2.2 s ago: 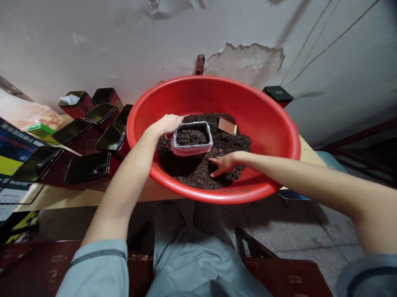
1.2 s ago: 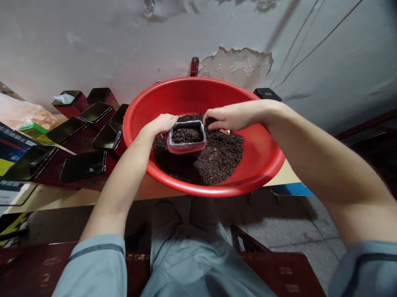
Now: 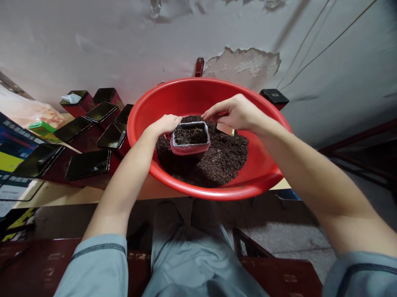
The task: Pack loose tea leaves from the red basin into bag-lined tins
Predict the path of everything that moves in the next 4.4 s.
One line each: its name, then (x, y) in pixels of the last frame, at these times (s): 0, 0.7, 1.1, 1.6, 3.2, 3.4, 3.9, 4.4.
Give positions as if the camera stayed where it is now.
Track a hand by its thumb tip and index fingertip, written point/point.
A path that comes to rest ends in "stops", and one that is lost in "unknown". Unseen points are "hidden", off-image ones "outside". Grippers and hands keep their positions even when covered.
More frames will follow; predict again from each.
clear plastic liner bag: (190, 140) (190, 139) (190, 140) (189, 141) (191, 126) (190, 127) (191, 127) (188, 129)
handful of loose tea leaves: (198, 147) (217, 163) (212, 126) (191, 132) hidden hidden hidden hidden
left hand: (181, 118)/(179, 129) (180, 118)/(179, 129) (180, 118)/(179, 129) (182, 117)/(180, 128) (160, 118)/(158, 109) (167, 144)/(168, 122) (191, 130)/(194, 130) (187, 153)/(187, 126)
right hand: (214, 122)/(202, 121) (214, 169)/(209, 168) (211, 132)/(207, 133) (196, 130)/(189, 135) (223, 113)/(225, 100) (220, 143)/(207, 118) (180, 138)/(174, 122) (177, 109)/(178, 115)

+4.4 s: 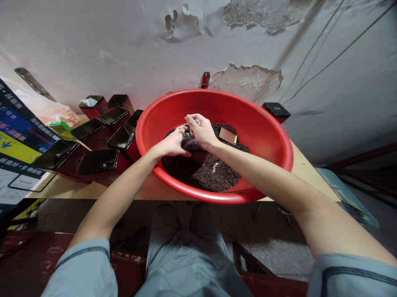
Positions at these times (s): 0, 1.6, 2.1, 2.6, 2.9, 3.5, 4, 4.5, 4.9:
clear plastic liner bag: (191, 134) (201, 146) (202, 136) (195, 143) (201, 143) (205, 144) stops
black tin lid with gold inside: (228, 136) (228, 136) (228, 136) (228, 136) (228, 136) (225, 133) (221, 136) (221, 133) (214, 136)
right hand: (182, 115)/(183, 121) (199, 142)/(201, 147) (190, 127)/(198, 136) (203, 147)/(202, 150) (208, 159)/(201, 151) (225, 143)/(222, 128) (218, 142)/(215, 132) (217, 130)/(217, 119) (218, 148)/(217, 137)

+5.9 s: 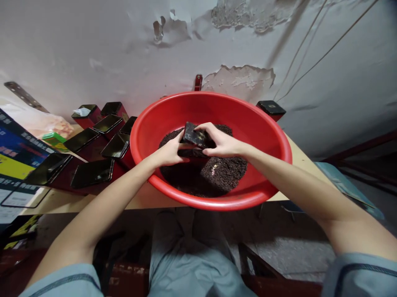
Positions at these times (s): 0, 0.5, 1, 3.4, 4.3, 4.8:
red rectangular tea tin: (192, 153) (189, 157) (187, 157) (294, 118) stops
black tin lid with gold inside: (196, 136) (188, 146) (187, 146) (295, 108) stops
red rectangular tea tin: (97, 176) (97, 176) (97, 176) (97, 176) (105, 187) (149, 166)
left hand: (188, 161)/(194, 138) (184, 140)/(186, 136) (182, 138)/(186, 132) (247, 146)/(244, 139) (103, 188)/(93, 197) unknown
right hand: (201, 153)/(193, 130) (188, 159)/(183, 137) (191, 163)/(184, 138) (220, 109)/(214, 108) (196, 164)/(191, 148) (221, 119)/(209, 112)

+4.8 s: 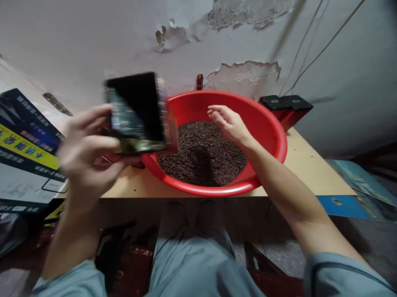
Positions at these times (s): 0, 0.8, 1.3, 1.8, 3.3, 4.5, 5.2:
red rectangular tea tin: (149, 159) (220, 122) (226, 114) (215, 119) (194, 143) stops
clear plastic liner bag: hidden hidden hidden hidden (193, 138) (189, 131) (191, 129)
right hand: (210, 117)/(203, 110) (234, 124)/(252, 121) (234, 122)/(254, 120) (229, 121)/(246, 121) (230, 145)/(229, 144) (193, 120)/(187, 120) (200, 127)/(189, 121)

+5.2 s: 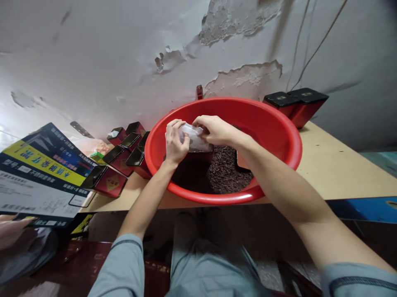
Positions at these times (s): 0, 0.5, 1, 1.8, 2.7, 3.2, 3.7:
clear plastic liner bag: (194, 137) (196, 141) (194, 138) (205, 146) (196, 140) (197, 144) (199, 143)
left hand: (184, 134)/(184, 122) (192, 135)/(192, 126) (176, 128)/(182, 120) (197, 147)/(199, 142) (178, 154)/(185, 135) (182, 158)/(187, 136) (182, 156)/(187, 140)
right hand: (202, 134)/(191, 130) (200, 136)/(192, 133) (205, 136)/(201, 131) unknown

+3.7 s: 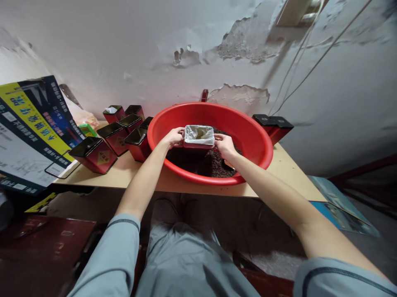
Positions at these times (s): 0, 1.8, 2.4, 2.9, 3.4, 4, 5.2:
red rectangular tea tin: (198, 145) (198, 152) (202, 149) (196, 137) (192, 124) (191, 127) (198, 135)
clear plastic liner bag: (198, 136) (204, 143) (207, 143) (200, 129) (191, 117) (191, 123) (197, 129)
left hand: (183, 144)/(189, 131) (190, 157)/(199, 135) (193, 154)/(202, 135) (191, 143)/(191, 121) (187, 134)/(179, 114) (189, 139)/(181, 117) (187, 115)/(187, 112)

